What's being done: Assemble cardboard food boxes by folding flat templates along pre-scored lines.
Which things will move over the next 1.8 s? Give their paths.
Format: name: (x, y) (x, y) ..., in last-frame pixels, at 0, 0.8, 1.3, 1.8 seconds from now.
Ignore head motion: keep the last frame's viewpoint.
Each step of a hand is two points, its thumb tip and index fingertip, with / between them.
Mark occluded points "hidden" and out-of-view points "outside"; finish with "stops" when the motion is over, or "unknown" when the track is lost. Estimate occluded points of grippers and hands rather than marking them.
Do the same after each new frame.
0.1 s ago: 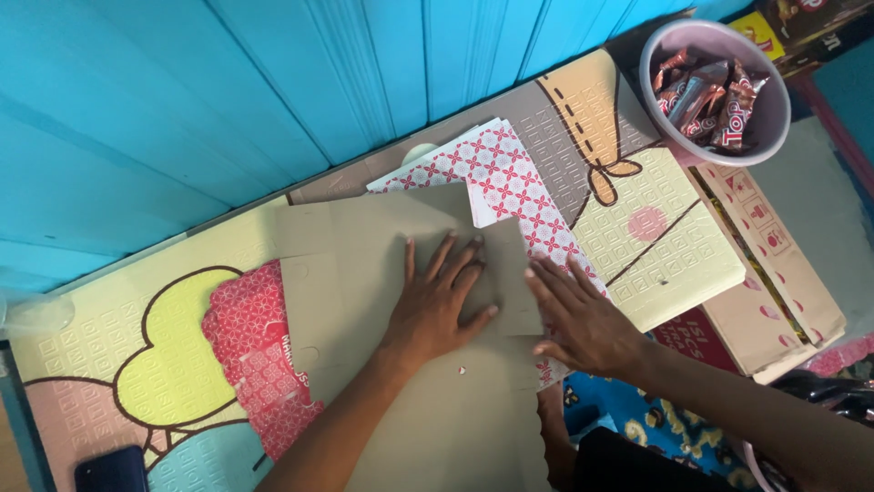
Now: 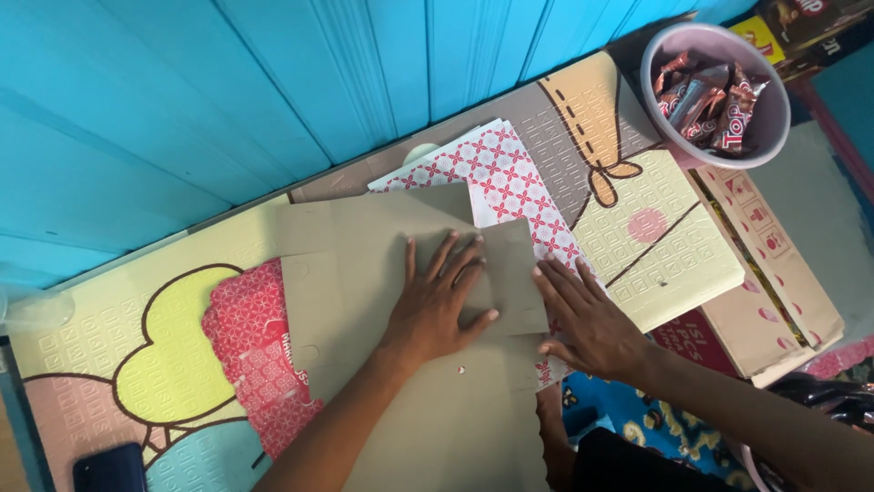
left hand: (497, 315)/(484, 268) (497, 332)/(484, 267) (498, 331)/(484, 265) (499, 328)/(486, 286)
right hand: (531, 354)/(529, 275) (522, 378)/(507, 296) (522, 381)/(504, 298) (538, 385)/(515, 297)

